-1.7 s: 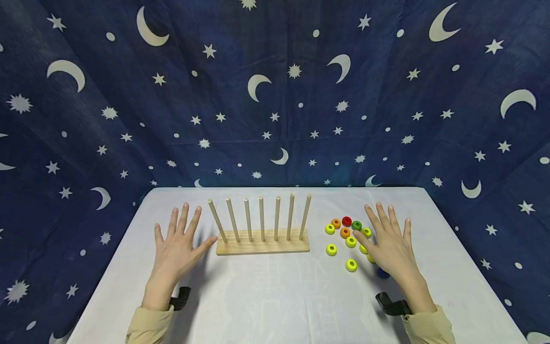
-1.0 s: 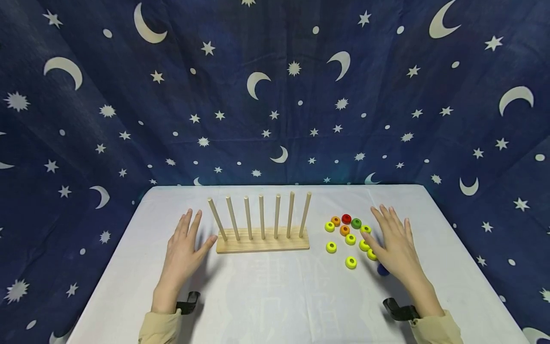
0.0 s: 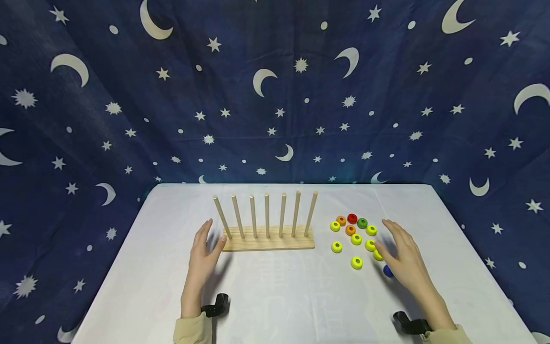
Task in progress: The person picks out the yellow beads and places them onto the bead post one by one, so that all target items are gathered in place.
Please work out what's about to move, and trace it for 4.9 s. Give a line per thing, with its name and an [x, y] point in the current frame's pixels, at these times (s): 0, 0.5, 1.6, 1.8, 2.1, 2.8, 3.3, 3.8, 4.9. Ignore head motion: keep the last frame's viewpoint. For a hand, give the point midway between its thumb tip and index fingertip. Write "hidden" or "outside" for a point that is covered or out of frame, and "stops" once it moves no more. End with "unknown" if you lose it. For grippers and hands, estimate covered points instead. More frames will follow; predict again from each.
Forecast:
yellow ring bead: [378, 254] [378, 254] [378, 254] [378, 254] [378, 254] [379, 253] [379, 254] [381, 254] [383, 242]
left hand: [218, 230] [222, 235] [230, 239] stops
right hand: [383, 232] [385, 236] [384, 243] [384, 245] [382, 249] [381, 254] [382, 256] [383, 256] [384, 243]

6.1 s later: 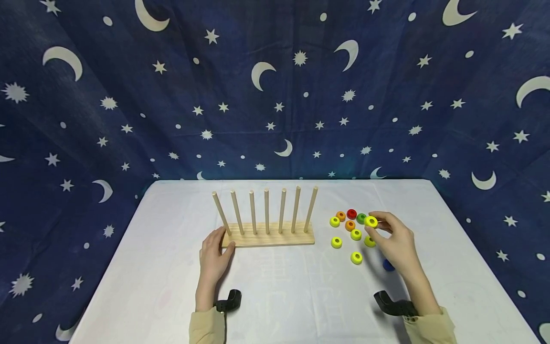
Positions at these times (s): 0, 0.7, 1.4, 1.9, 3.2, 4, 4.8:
yellow ring bead: [371, 222] [362, 214] [349, 203] [343, 196] [321, 183] [315, 186] [314, 190]
right hand: [371, 222] [362, 213] [349, 202] [343, 195] [320, 183] [315, 185] [314, 190]

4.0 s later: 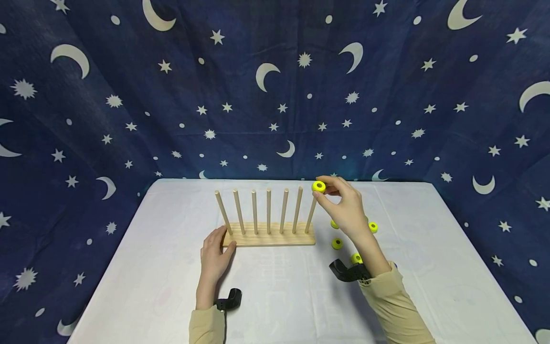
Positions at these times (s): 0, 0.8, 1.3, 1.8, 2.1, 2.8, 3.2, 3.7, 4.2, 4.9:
yellow ring bead: [319, 186] [317, 191] [316, 193] [311, 233] stops
right hand: [317, 186] [317, 191] [316, 193] [318, 194] [318, 195] [332, 205] [340, 212] [347, 223] [353, 233] [358, 248]

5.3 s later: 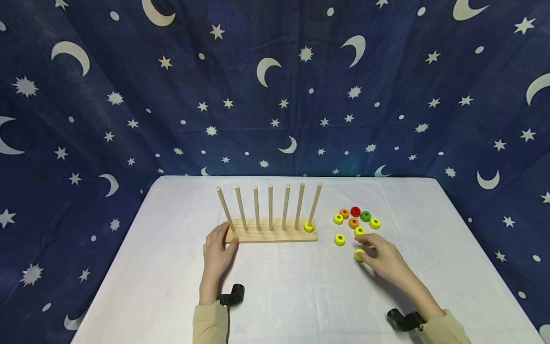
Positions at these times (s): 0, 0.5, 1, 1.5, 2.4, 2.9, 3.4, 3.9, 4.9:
yellow ring bead: [359, 255] [359, 255] [360, 254] [360, 254] [360, 253] [360, 251] [361, 249] [359, 247] [355, 237]

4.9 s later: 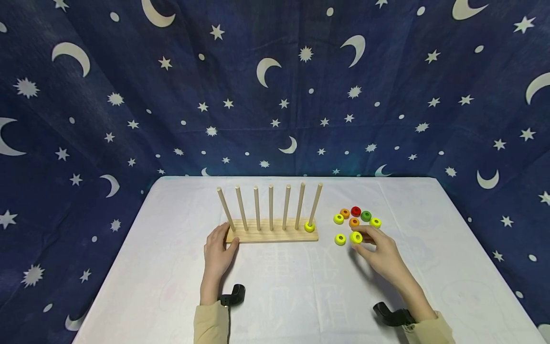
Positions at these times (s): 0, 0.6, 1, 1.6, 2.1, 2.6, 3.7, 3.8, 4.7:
yellow ring bead: [356, 237] [352, 229] [349, 224] [344, 215] [341, 207] [337, 200] [330, 184] [329, 183] [323, 181]
right hand: [356, 238] [352, 231] [348, 225] [344, 216] [341, 208] [338, 201] [329, 183] [328, 182] [321, 180]

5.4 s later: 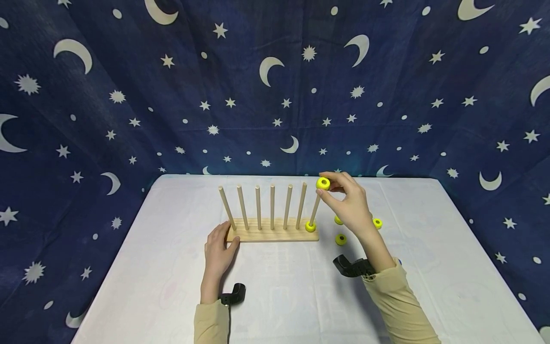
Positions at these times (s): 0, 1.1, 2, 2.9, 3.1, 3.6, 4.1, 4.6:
yellow ring bead: [323, 183] [322, 187] [321, 191] [312, 222] stops
right hand: [321, 183] [320, 186] [320, 191] [325, 194] [327, 195] [334, 203] [340, 216] [341, 222]

